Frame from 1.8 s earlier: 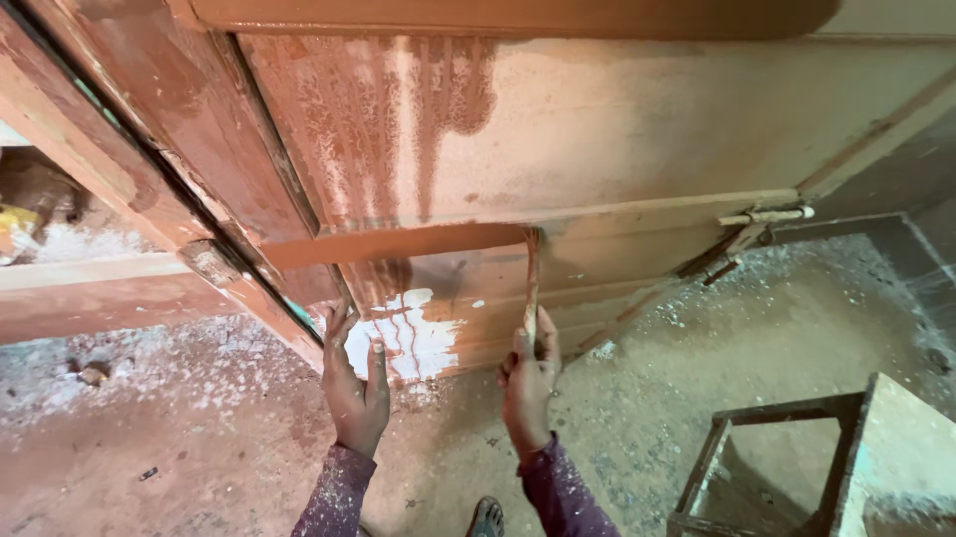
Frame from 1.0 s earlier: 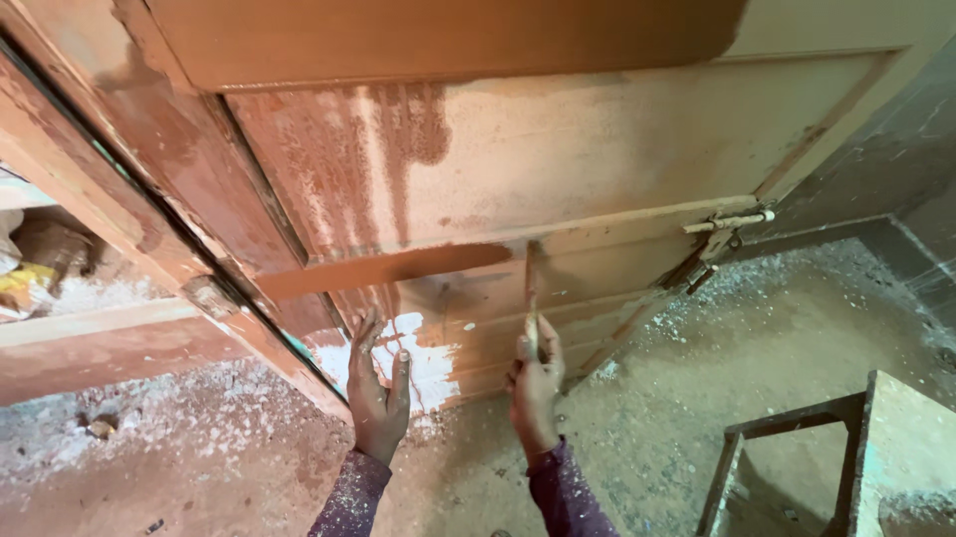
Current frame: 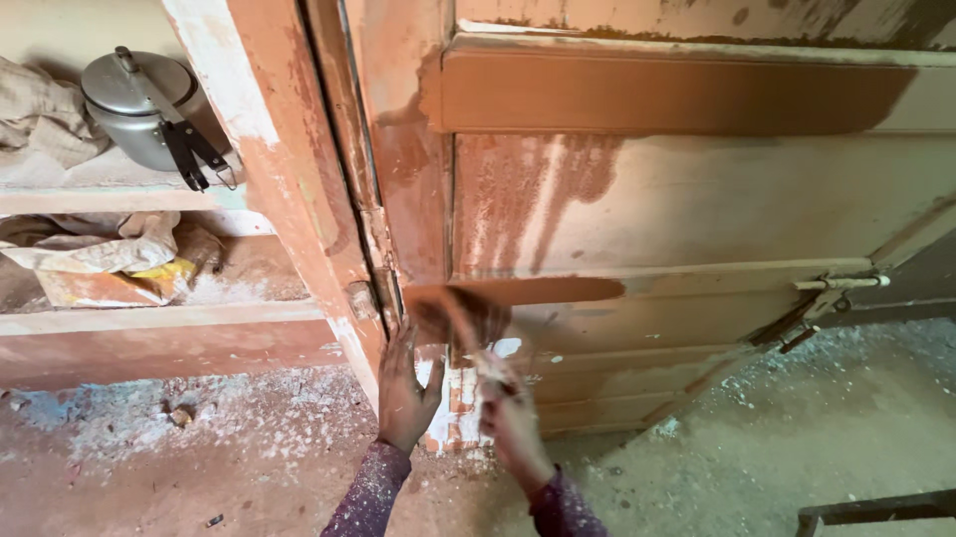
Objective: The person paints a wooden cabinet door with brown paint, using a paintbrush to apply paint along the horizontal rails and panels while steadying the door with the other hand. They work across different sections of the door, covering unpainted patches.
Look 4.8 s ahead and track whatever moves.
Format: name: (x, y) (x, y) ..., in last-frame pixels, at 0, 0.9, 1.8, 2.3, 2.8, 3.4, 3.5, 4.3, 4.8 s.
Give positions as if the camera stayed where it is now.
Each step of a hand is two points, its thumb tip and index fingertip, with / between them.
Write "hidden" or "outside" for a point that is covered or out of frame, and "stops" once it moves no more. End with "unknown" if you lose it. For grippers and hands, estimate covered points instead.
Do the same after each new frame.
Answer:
wooden-handled paintbrush: (475, 349) (565, 354) (552, 352) (576, 354) (592, 352) (554, 355) (509, 359) (412, 371) (475, 366)
left hand: (439, 359)/(411, 321) (402, 372)/(387, 345) (518, 379)/(501, 348) (537, 383)/(517, 349) (560, 390)/(537, 356) (527, 399)/(505, 364) (517, 397)/(497, 363) (414, 384)/(394, 343) (447, 372)/(431, 335)
right hand: (488, 381)/(491, 359) (547, 376)/(555, 357) (569, 389)/(570, 356) (582, 382)/(581, 353) (593, 375)/(592, 352) (549, 377)/(549, 356) (516, 386)/(515, 360) (431, 395)/(429, 369) (481, 389)/(485, 360)

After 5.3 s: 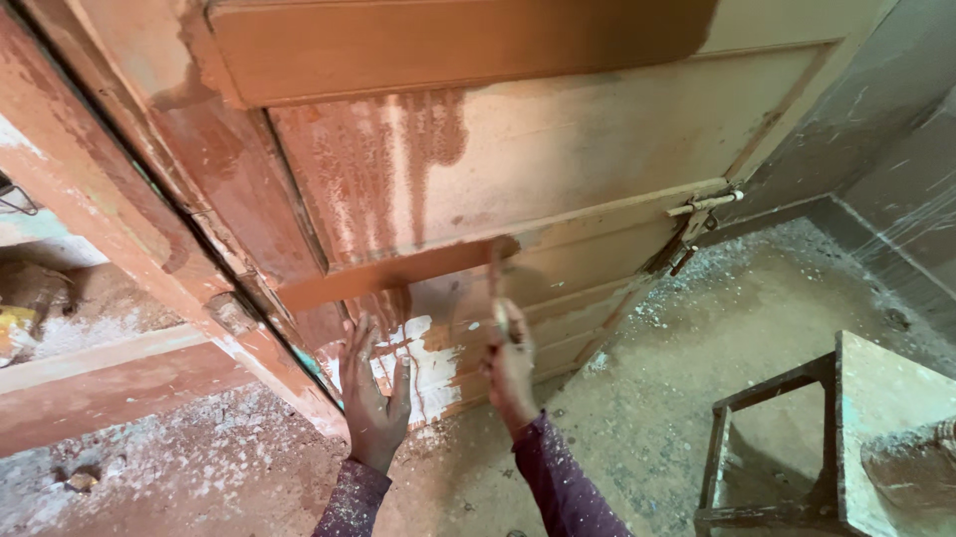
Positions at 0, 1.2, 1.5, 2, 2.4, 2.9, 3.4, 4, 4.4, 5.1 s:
wooden-handled paintbrush: (497, 304) (478, 318) (542, 298) (428, 328) (373, 346) (397, 340) (495, 309) (526, 301) (541, 297) (539, 290)
left hand: (401, 360)/(378, 326) (467, 356)/(441, 324) (438, 362)/(411, 332) (359, 359)/(327, 325) (293, 375)/(268, 350) (282, 364)/(255, 340) (345, 355)/(322, 327) (441, 341)/(414, 309) (477, 338)/(448, 309) (485, 340)/(460, 315)
right hand: (495, 329)/(502, 303) (490, 347)/(481, 322) (530, 328)/(537, 305) (434, 353)/(434, 344) (373, 367)/(383, 341) (397, 360)/(404, 339) (479, 336)/(489, 311) (520, 329)/(525, 303) (540, 321)/(540, 299) (542, 319)/(540, 292)

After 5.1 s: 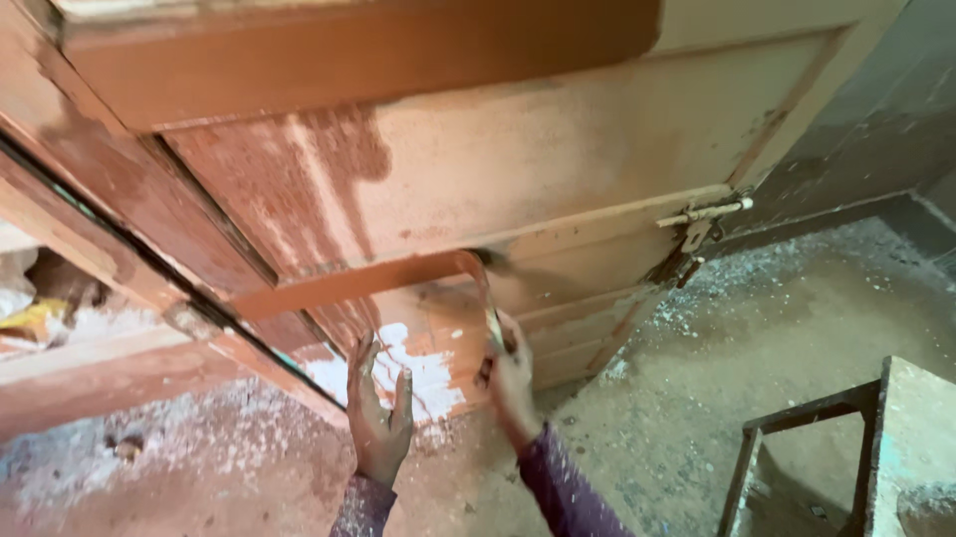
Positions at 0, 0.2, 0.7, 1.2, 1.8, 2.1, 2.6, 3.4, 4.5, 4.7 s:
wooden-handled paintbrush: (490, 312) (476, 311) (489, 315) (443, 324) (454, 315) (506, 305) (382, 328) (331, 346) (448, 327) (427, 325)
left hand: (404, 370)/(380, 342) (380, 374)/(352, 341) (335, 381)/(314, 348) (350, 368)/(324, 334) (417, 360)/(390, 332) (429, 358)/(392, 328) (326, 391)/(278, 365) (216, 367)/(181, 339) (359, 328)/(338, 282) (363, 306)/(360, 260)
right hand: (490, 343)/(491, 314) (465, 341)/(473, 319) (482, 339)/(491, 316) (457, 344)/(458, 319) (461, 338)/(462, 314) (504, 332)/(508, 312) (377, 352)/(382, 333) (324, 376)/(332, 345) (433, 356)/(445, 336) (417, 346)/(425, 333)

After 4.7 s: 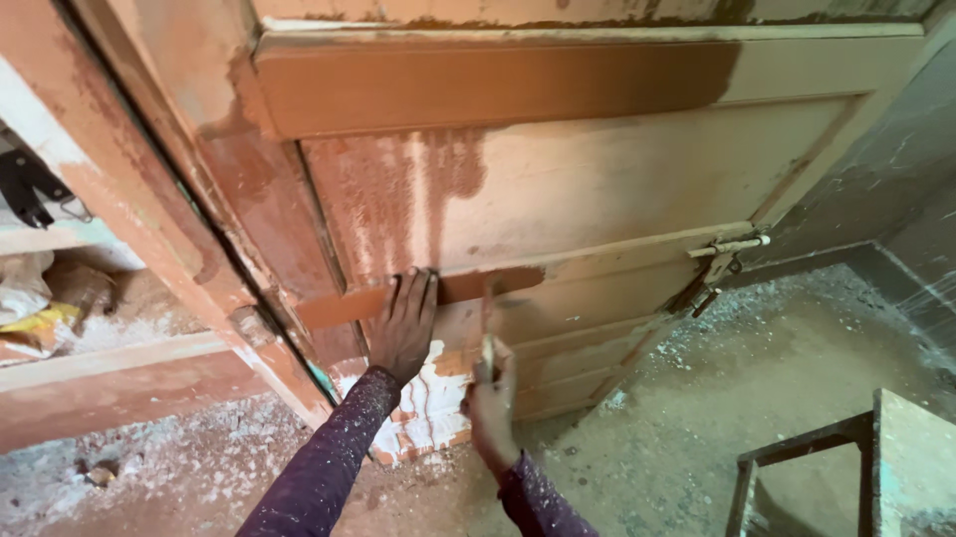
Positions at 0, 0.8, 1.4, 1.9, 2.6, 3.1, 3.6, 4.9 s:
wooden-handled paintbrush: (487, 340) (506, 344) (522, 340) (558, 332) (562, 327) (529, 334) (546, 329) (524, 338)
left hand: (426, 319)/(429, 274) (434, 312)/(429, 274) (462, 309)/(456, 272) (469, 312)/(457, 271) stops
right hand: (478, 360)/(483, 348) (517, 367)/(513, 344) (528, 368)/(525, 347) (572, 372)/(578, 343) (573, 367)/(578, 334) (546, 371)/(548, 346) (551, 370)/(556, 339) (528, 375)/(531, 343)

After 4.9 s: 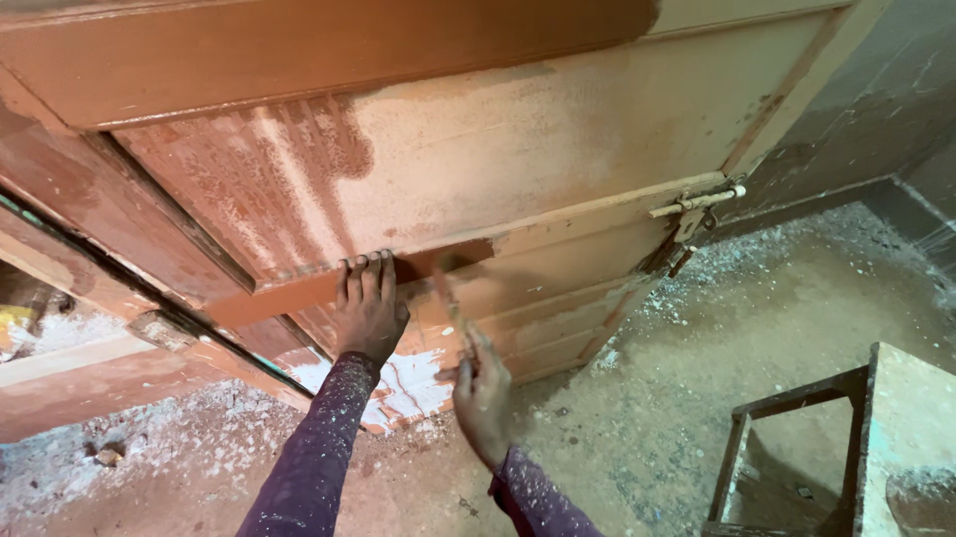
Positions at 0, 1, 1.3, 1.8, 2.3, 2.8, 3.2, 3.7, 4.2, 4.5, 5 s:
wooden-handled paintbrush: (459, 321) (518, 308) (460, 324) (496, 312) (527, 303) (506, 313) (481, 311) (500, 308) (425, 321) (476, 311) (462, 314)
left hand: (401, 299)/(385, 255) (400, 298)/(383, 253) (401, 297)/(384, 252) (402, 299)/(382, 254) (401, 300)/(383, 251) (402, 300)/(382, 253) (400, 304)/(383, 255) (398, 301)/(382, 252) (385, 301)/(383, 252) (378, 300)/(383, 254) (394, 295)/(382, 254)
right hand: (463, 361)/(467, 326) (518, 344)/(526, 312) (470, 361)/(473, 330) (498, 355)/(504, 324) (523, 346)/(532, 314) (513, 346)/(515, 314) (484, 350)/(491, 320) (486, 342)/(498, 315) (421, 356)/(426, 327) (484, 339)/(483, 309) (459, 342)/(467, 312)

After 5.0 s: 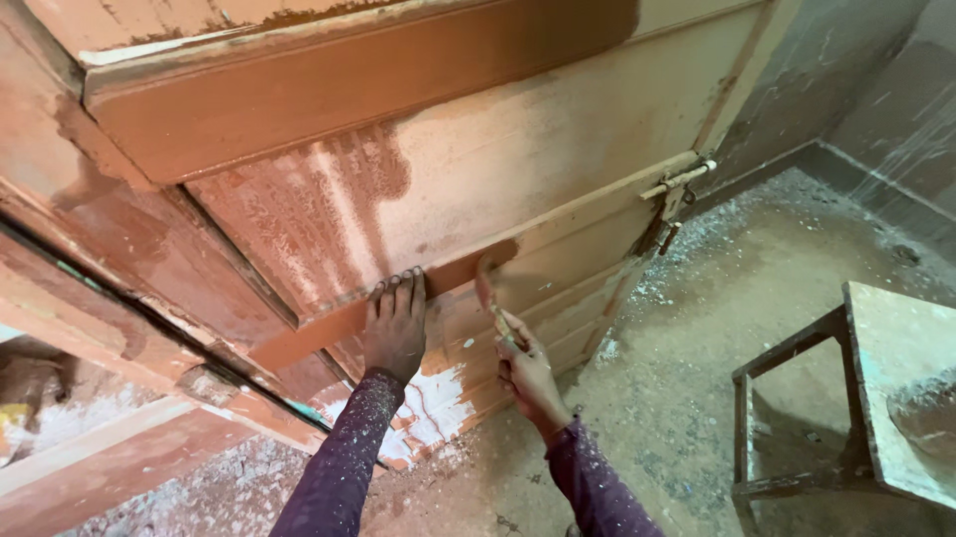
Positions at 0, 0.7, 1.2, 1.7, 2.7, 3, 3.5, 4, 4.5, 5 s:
wooden-handled paintbrush: (496, 315) (518, 309) (546, 306) (491, 329) (492, 331) (559, 296) (489, 321) (517, 297) (543, 296) (500, 317)
right hand: (499, 340)/(499, 312) (519, 341)/(521, 311) (548, 325)/(543, 309) (509, 352)/(499, 337) (507, 342)/(492, 336) (555, 320)/(555, 301) (507, 345)/(500, 321) (517, 325)/(519, 301) (543, 318)/(543, 291) (518, 339)/(506, 314)

